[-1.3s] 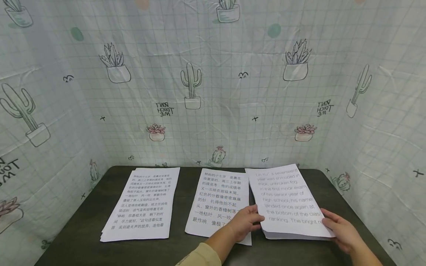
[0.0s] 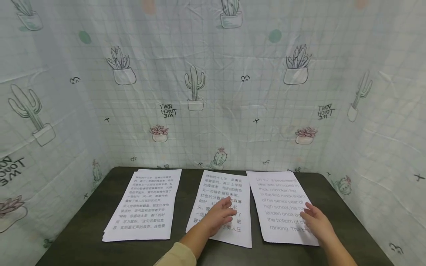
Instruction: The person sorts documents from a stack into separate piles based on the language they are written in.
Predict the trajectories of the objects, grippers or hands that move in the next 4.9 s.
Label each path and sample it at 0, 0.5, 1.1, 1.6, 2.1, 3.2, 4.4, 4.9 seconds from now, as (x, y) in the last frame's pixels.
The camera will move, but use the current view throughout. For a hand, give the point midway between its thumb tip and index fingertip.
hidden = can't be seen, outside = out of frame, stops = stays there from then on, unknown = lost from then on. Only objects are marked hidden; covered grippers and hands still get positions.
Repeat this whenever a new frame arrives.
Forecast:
sheet with Chinese text: (221, 206) (221, 206) (221, 206) (221, 206) (217, 205) (199, 187) (148, 193) (145, 200)
left hand: (240, 204) (211, 198) (190, 201) (195, 208) (201, 212) (181, 209) (125, 213) (121, 216)
right hand: (310, 206) (283, 202) (263, 206) (258, 212) (245, 214) (226, 201) (180, 202) (176, 209)

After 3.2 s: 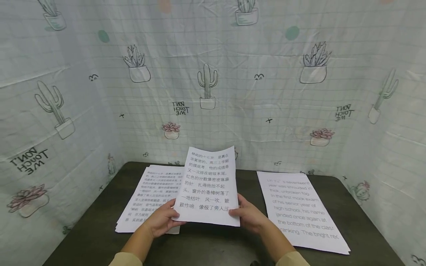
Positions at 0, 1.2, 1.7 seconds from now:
sheet with Chinese text: (209, 185) (159, 189) (156, 196)
left hand: (190, 206) (137, 207) (133, 209)
right hand: (235, 201) (190, 199) (185, 205)

